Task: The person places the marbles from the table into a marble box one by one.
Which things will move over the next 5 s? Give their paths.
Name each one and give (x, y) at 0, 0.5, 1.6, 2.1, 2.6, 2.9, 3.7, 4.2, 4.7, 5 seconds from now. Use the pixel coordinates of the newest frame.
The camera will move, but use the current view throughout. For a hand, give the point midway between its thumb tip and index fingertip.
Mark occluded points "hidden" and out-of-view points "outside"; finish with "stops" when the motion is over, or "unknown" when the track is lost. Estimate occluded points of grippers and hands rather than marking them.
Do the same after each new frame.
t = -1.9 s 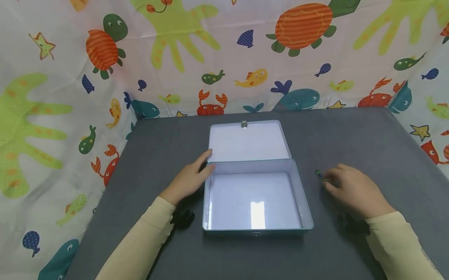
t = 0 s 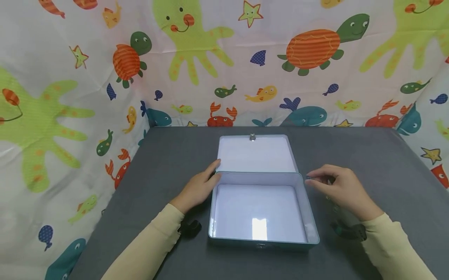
blue glass marble: (307, 178) (291, 173) (248, 181) (239, 193) (238, 201) (238, 203) (241, 206) stops
right hand: (308, 181) (292, 177) (249, 183) (241, 195) (240, 202) (241, 205) (244, 196) (256, 180) (285, 173) (302, 170)

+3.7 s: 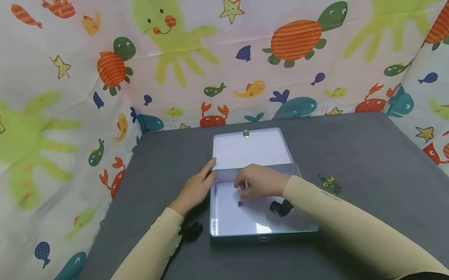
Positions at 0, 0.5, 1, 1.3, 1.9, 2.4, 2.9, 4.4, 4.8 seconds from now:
green glass marble: (321, 176) (321, 176) (321, 176) (321, 176) (321, 176) (321, 176) (315, 174) (311, 165) (300, 159)
right hand: (240, 192) (251, 175) (279, 165) (295, 161) (308, 163) (313, 170) (315, 175) (311, 168) (302, 161)

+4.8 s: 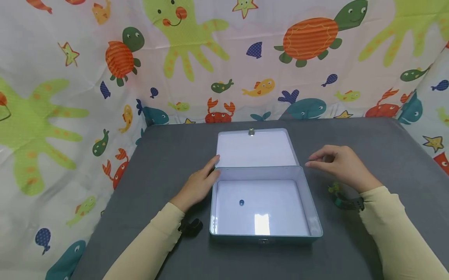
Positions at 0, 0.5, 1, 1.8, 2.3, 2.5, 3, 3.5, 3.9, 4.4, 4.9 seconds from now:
green glass marble: (308, 162) (288, 162) (259, 163) (228, 191) (228, 198) (230, 200) (232, 198) stops
right hand: (309, 164) (287, 164) (259, 165) (230, 192) (230, 199) (232, 200) (234, 201) (234, 196) (238, 184) (262, 170) (303, 154)

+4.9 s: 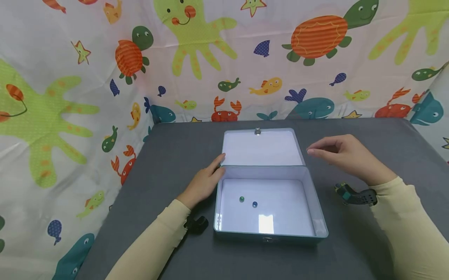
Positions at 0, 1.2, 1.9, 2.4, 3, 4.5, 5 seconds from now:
blue glass marble: hidden hidden (335, 185) (334, 186) (328, 181) (268, 158) (250, 166)
right hand: (309, 154) (332, 180) (334, 188) (336, 191) (328, 182) (269, 161) (251, 169)

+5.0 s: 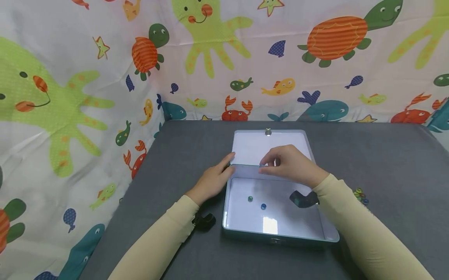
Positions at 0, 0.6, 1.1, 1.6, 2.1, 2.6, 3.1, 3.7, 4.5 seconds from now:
blue glass marble: (262, 166) (253, 178) (248, 187) (251, 192) (254, 194) stops
right hand: (262, 170) (254, 182) (249, 189) (252, 194) (254, 197) (255, 197) (252, 189) (269, 171) (308, 167)

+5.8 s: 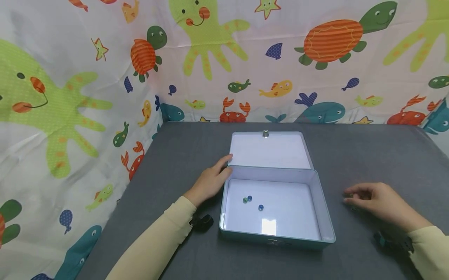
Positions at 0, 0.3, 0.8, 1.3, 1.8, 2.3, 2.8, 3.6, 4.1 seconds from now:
yellow-green glass marble: (350, 199) (350, 199) (351, 200) (349, 198) (339, 188) (326, 178) (312, 168) (284, 162) (264, 163)
right hand: (344, 197) (348, 201) (349, 202) (348, 201) (338, 190) (327, 179) (314, 171) (284, 164) (265, 166)

